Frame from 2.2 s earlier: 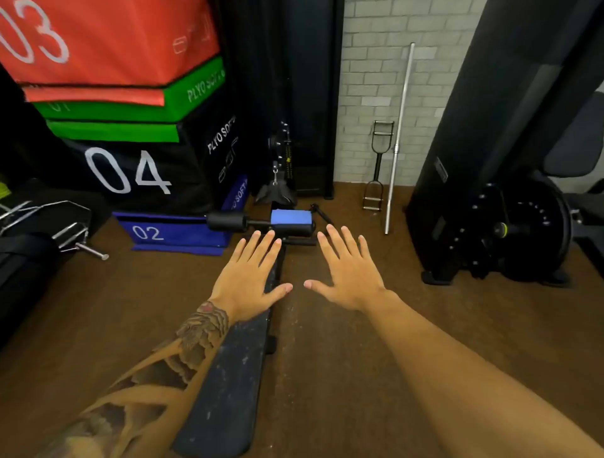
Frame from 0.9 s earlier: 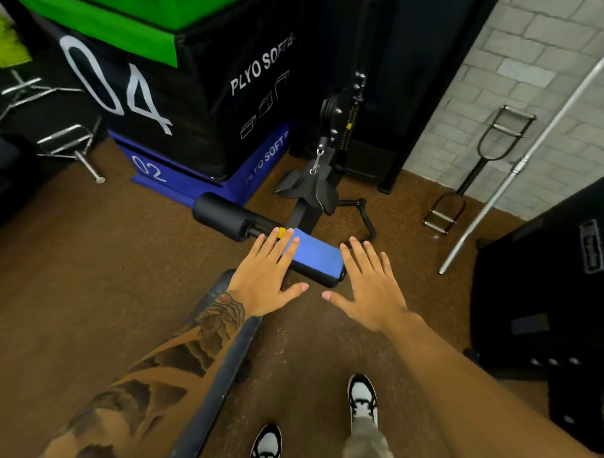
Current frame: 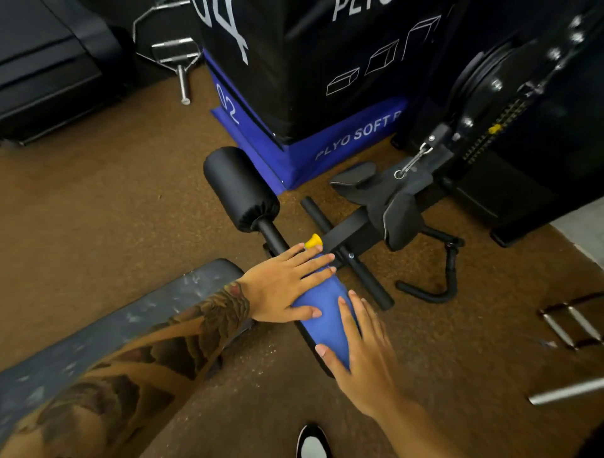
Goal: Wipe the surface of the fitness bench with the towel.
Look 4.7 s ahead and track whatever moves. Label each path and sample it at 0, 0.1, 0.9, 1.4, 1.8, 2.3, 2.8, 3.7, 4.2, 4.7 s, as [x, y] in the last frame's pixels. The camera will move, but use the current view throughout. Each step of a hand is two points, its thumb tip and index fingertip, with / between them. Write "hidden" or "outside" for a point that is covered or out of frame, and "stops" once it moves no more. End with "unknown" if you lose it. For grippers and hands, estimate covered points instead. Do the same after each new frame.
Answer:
blue towel: [327, 312] [326, 313] [243, 296] [226, 296] [224, 298] [213, 289] [207, 293] [218, 292] [219, 290] [219, 283]
left hand: [322, 310]/[333, 265] [320, 308]/[332, 267] [239, 279]/[249, 259] [221, 283]/[231, 263] [224, 288]/[229, 256] [190, 306]/[177, 279] [173, 372]/[156, 351] [179, 351]/[159, 332] stops
right hand: [319, 343]/[339, 296] [320, 342]/[339, 297] [245, 316]/[255, 288] [225, 312]/[237, 289] [223, 318]/[231, 291] [215, 320]/[221, 291] [204, 316]/[205, 287] [210, 307]/[208, 281] [217, 301]/[212, 282] [213, 288]/[210, 266]

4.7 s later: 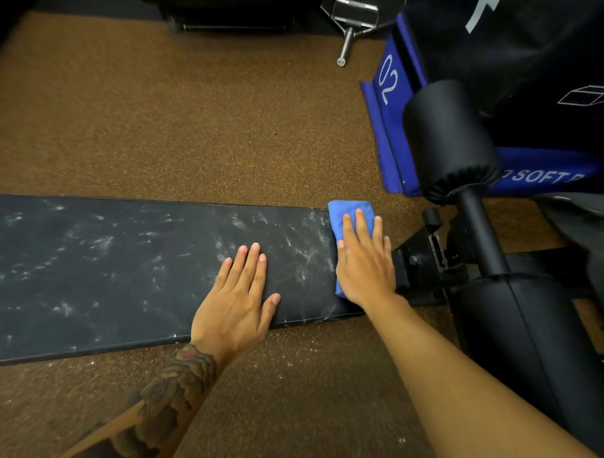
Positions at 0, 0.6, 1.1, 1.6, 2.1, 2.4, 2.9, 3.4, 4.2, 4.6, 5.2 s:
blue towel: [354, 240] [356, 243] [349, 253] [330, 243] [342, 232] [338, 279] [341, 246] [359, 239] [369, 271] [362, 249] [347, 281]
right hand: [344, 242]/[350, 215] [349, 242]/[353, 219] [343, 263]/[340, 238] [319, 249]/[321, 223] [329, 227]/[334, 204] [331, 295]/[329, 264] [332, 252]/[336, 226] [358, 227]/[363, 208] [368, 268]/[375, 246] [360, 231]/[364, 210] [340, 302]/[345, 266]

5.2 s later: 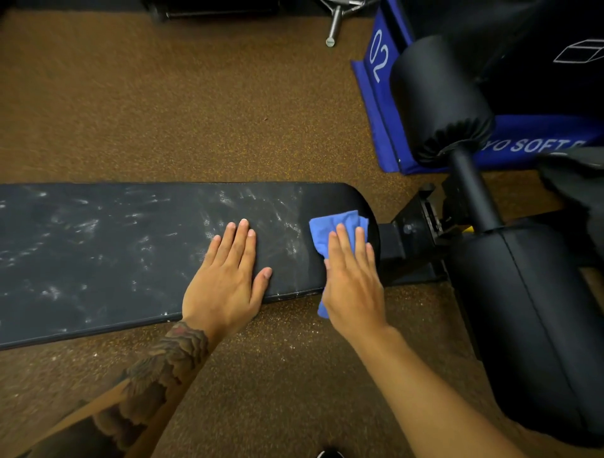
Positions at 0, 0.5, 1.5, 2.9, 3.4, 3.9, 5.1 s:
blue towel: [340, 253] [307, 208] [332, 220] [313, 230] [313, 233] [296, 203] [283, 200]
left hand: [266, 265]/[248, 229] [266, 266]/[249, 232] [265, 266]/[249, 231] [262, 264]/[246, 226] [177, 277]/[161, 239] stops
right hand: [334, 274]/[337, 238] [301, 215]/[295, 181] [329, 225]/[330, 187] [311, 239]/[306, 202] [302, 237]/[303, 208] [290, 209]/[291, 174] [280, 201]/[278, 175]

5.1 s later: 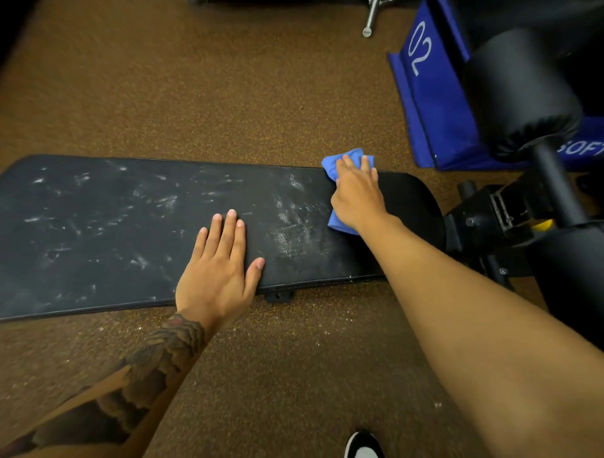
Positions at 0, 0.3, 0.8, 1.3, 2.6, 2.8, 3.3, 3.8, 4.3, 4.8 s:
blue towel: [348, 187] [367, 227] [354, 203] [358, 216] [337, 203] [344, 238] [335, 186] [363, 214] [322, 199] [346, 201]
right hand: [347, 187]/[343, 162] [366, 241]/[362, 200] [349, 209]/[345, 178] [348, 216]/[351, 181] [330, 207]/[330, 173] [348, 251]/[338, 216] [331, 189]/[327, 158] [359, 210]/[357, 178] [321, 206]/[313, 171] [341, 195]/[342, 165]

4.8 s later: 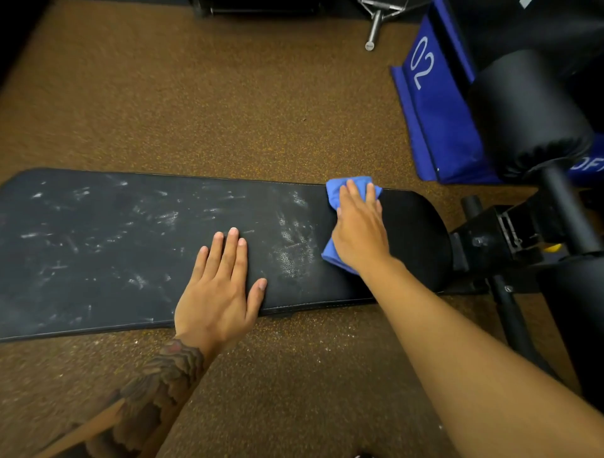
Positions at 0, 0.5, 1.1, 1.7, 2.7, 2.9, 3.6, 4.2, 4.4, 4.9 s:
blue towel: [351, 219] [313, 243] [324, 204] [339, 254] [332, 244] [319, 233] [311, 218] [348, 229] [319, 202] [307, 274]
right hand: [346, 213]/[347, 183] [312, 253]/[300, 217] [317, 205]/[319, 169] [341, 266]/[330, 231] [328, 245]/[327, 208] [309, 233]/[312, 196] [308, 217]/[306, 180] [349, 232]/[345, 204] [323, 195]/[313, 192] [306, 287]/[296, 248]

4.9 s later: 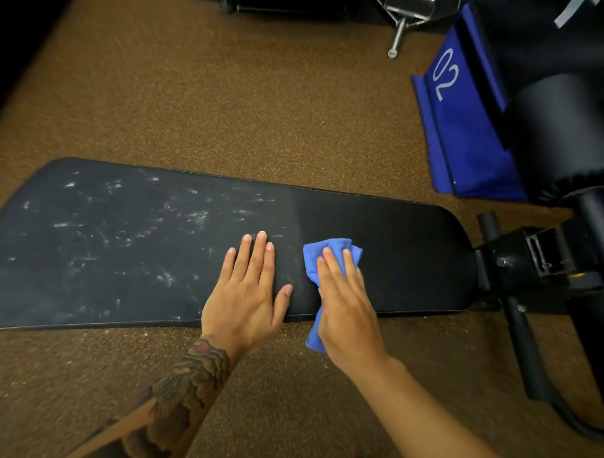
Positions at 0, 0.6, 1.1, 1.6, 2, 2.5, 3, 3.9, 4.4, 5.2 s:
blue towel: [332, 283] [330, 281] [330, 281] [326, 278] [291, 269] [315, 265] [317, 281] [315, 258] [284, 243] [283, 211]
left hand: [286, 284]/[264, 248] [236, 275]/[220, 228] [212, 282]/[195, 240] [211, 283]/[194, 240] [211, 282]/[195, 240] [212, 283]/[195, 240] [211, 282]/[195, 240] [211, 283]/[195, 242] stops
right hand: [331, 296]/[323, 256] [330, 289]/[325, 255] [326, 288]/[323, 254] [317, 282]/[319, 251] [279, 277]/[282, 236] [310, 266]/[314, 233] [314, 293]/[311, 256] [312, 259]/[310, 226] [278, 248]/[281, 211] [281, 213]/[278, 184]

